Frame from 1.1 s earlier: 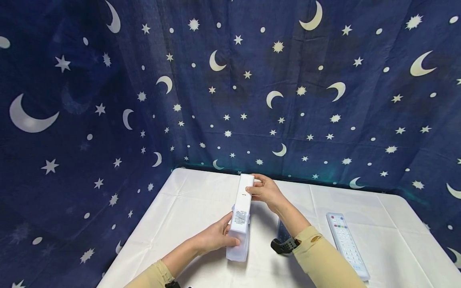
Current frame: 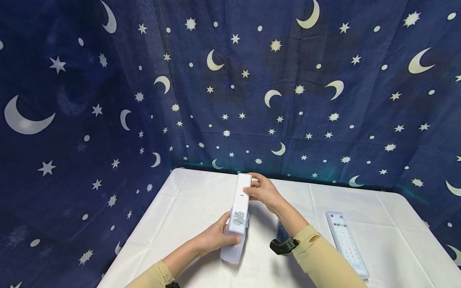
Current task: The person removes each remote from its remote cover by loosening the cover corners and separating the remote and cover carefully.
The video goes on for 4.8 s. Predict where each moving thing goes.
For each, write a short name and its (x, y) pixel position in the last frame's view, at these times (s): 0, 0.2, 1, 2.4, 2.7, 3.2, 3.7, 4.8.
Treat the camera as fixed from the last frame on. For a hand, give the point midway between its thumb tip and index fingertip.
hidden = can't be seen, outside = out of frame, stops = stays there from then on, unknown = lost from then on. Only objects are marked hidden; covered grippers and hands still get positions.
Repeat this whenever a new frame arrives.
white remote control: (241, 203) (240, 203) (241, 204) (242, 206) (243, 207) (244, 205) (243, 204) (255, 187)
long translucent remote cover: (235, 237) (237, 237) (238, 238) (242, 239) (241, 240) (242, 243) (239, 244) (227, 241)
left hand: (240, 226) (241, 224) (242, 222) (245, 223) (244, 226) (244, 230) (243, 233) (226, 230)
right hand: (246, 182) (246, 182) (245, 185) (245, 185) (247, 185) (248, 184) (247, 183) (264, 170)

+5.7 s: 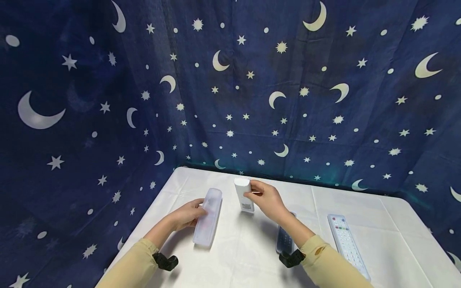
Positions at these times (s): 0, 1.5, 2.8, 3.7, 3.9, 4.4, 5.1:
white remote control: (245, 196) (225, 210) (226, 213) stops
long translucent remote cover: (208, 218) (201, 210) stops
left hand: (209, 208) (200, 203) (208, 191) (259, 210) (267, 215) (278, 223) (282, 229)
right hand: (246, 189) (226, 218) (247, 209) (291, 211) (297, 217) (302, 227) (299, 233)

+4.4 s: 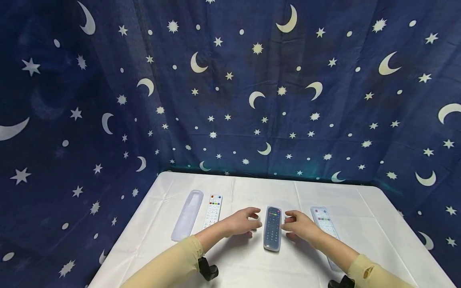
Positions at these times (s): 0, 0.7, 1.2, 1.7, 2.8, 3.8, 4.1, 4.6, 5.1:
black remote control: (272, 228) (272, 229) (268, 224) (261, 213) (256, 203) (256, 214) (254, 219) (255, 218) (255, 214)
short translucent remote cover: (272, 229) (272, 230) (268, 225) (261, 214) (256, 203) (256, 214) (255, 219) (255, 219) (255, 216)
left hand: (263, 219) (267, 225) (265, 223) (257, 210) (252, 203) (252, 216) (250, 217) (252, 213) (252, 208)
right hand: (286, 222) (284, 227) (277, 222) (269, 210) (264, 203) (262, 213) (266, 212) (264, 209) (263, 207)

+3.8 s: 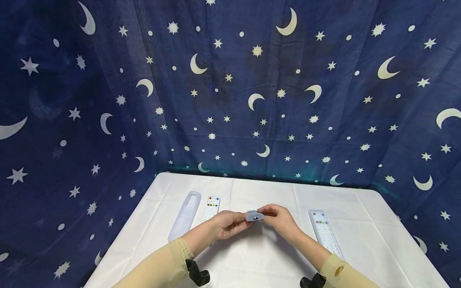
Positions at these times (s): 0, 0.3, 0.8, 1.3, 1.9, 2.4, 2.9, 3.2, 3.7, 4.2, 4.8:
left hand: (250, 218) (248, 219) (250, 215) (250, 210) (253, 197) (254, 198) (254, 198) (254, 197) (253, 200) (253, 196) (252, 199)
right hand: (260, 216) (264, 214) (262, 212) (261, 210) (260, 202) (259, 199) (261, 199) (261, 199) (262, 201) (261, 198) (261, 201)

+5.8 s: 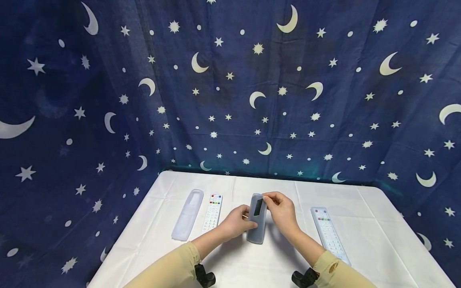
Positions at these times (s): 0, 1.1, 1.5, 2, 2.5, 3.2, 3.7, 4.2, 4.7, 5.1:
left hand: (258, 221) (260, 222) (259, 221) (254, 208) (255, 196) (252, 198) (254, 211) (253, 221) stops
right hand: (265, 197) (262, 201) (264, 202) (260, 204) (260, 208) (260, 216) (261, 218) (263, 212) (266, 222) (266, 198)

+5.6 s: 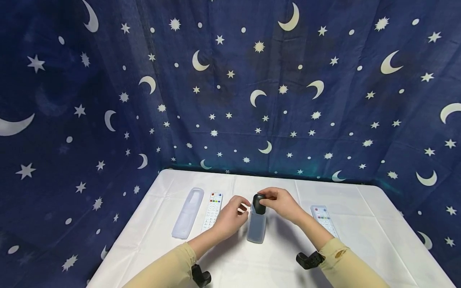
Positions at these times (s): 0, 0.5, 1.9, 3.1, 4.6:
left hand: (251, 211) (253, 212) (268, 218) (252, 214) (264, 222)

